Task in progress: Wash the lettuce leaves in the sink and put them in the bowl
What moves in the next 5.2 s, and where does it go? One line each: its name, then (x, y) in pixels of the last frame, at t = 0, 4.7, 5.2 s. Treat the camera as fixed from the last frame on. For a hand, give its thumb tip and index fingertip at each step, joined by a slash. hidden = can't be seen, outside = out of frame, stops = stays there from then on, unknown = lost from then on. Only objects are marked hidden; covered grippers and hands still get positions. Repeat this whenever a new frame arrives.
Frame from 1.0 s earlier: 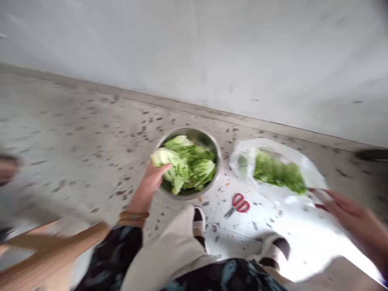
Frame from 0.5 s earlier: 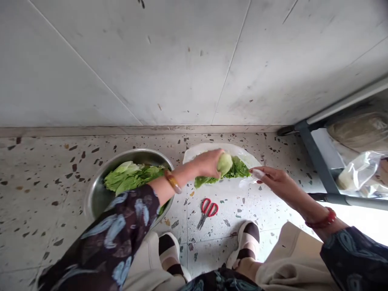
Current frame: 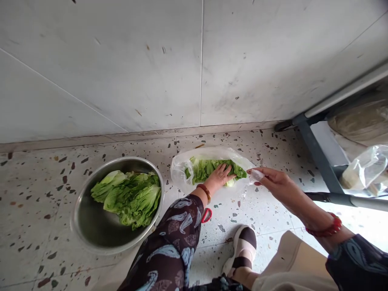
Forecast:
translucent white plastic bag: (211, 170) (225, 169) (226, 177)
left hand: (221, 177)/(235, 175) (155, 175)/(158, 178) (176, 189)/(176, 186)
right hand: (252, 174)/(246, 173) (292, 169)/(278, 163) (295, 183)/(278, 180)

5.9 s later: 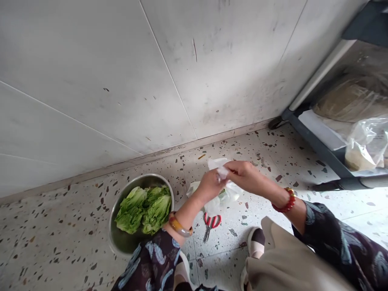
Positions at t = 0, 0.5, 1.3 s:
translucent white plastic bag: (217, 192) (221, 192) (223, 185)
left hand: (230, 181)/(229, 180) (218, 182)/(210, 165) (200, 201)/(210, 190)
right hand: (222, 169)/(223, 179) (222, 166)/(221, 174) (257, 153)/(252, 158)

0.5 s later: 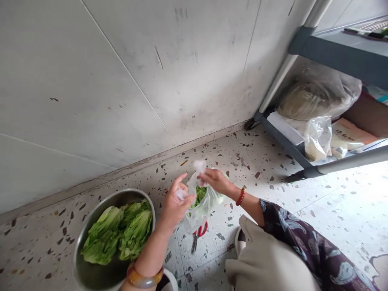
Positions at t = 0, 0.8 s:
left hand: (195, 193)/(188, 175) (176, 217)/(186, 203)
right hand: (200, 175)/(200, 183) (230, 159)/(227, 164)

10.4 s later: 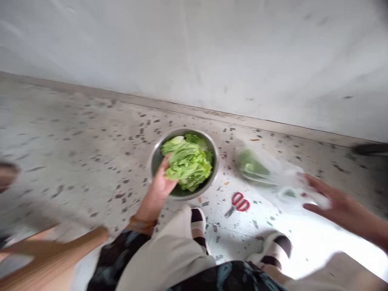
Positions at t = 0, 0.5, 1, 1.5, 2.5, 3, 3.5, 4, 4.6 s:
translucent white plastic bag: (273, 175) (296, 173) (319, 176) (345, 186) (311, 181) (338, 190) (334, 184) (331, 186) (328, 192)
leafy green lettuce head: (187, 163) (282, 217) (294, 197) (274, 182) (293, 176) (271, 173) (275, 172) (323, 179) hidden
left hand: (171, 159)/(176, 155) (277, 196)/(285, 167) (295, 194)/(293, 180) (276, 172)/(266, 154) (283, 164)/(278, 165) (270, 168)/(260, 165) (280, 176)/(272, 168) (306, 192)/(306, 171) (302, 164)/(313, 164)
right hand: (305, 202)/(299, 174) (324, 191)/(308, 171) (359, 186)/(342, 171) outside/(384, 215) (343, 187)/(330, 182) (375, 183)/(365, 193) (380, 182)/(360, 186) (376, 184)/(359, 174) (367, 196)/(348, 180)

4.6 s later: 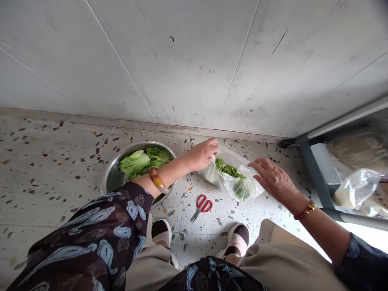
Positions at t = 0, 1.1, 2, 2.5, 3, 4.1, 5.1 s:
translucent white plastic bag: (233, 175) (220, 162) (207, 163) (215, 169) (207, 170) (213, 180) (208, 173)
left hand: (213, 159)/(215, 158) (214, 129)/(219, 138) (218, 140)/(210, 147) (224, 139)/(232, 139) (221, 159)/(220, 156) (220, 163)/(223, 162) (192, 157)/(195, 160)
right hand: (256, 174)/(250, 166) (256, 138)/(259, 137) (211, 152)/(212, 150) (210, 161)/(214, 161) (219, 148)/(222, 165) (224, 164)/(227, 160) (238, 172)/(246, 186)

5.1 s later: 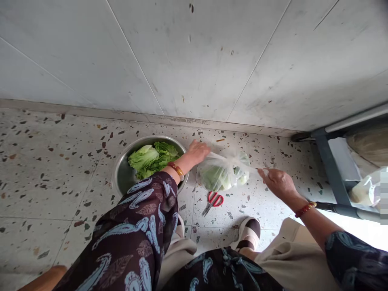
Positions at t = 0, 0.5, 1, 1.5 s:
translucent white plastic bag: (223, 171) (217, 178) (246, 161) (241, 161)
left hand: (205, 153)/(208, 157) (217, 155)/(219, 161) (146, 146)/(149, 147) (129, 196)/(126, 198)
right hand: (259, 171)/(265, 185) (232, 176)/(229, 157) (260, 160)/(259, 154) (222, 189)/(218, 184)

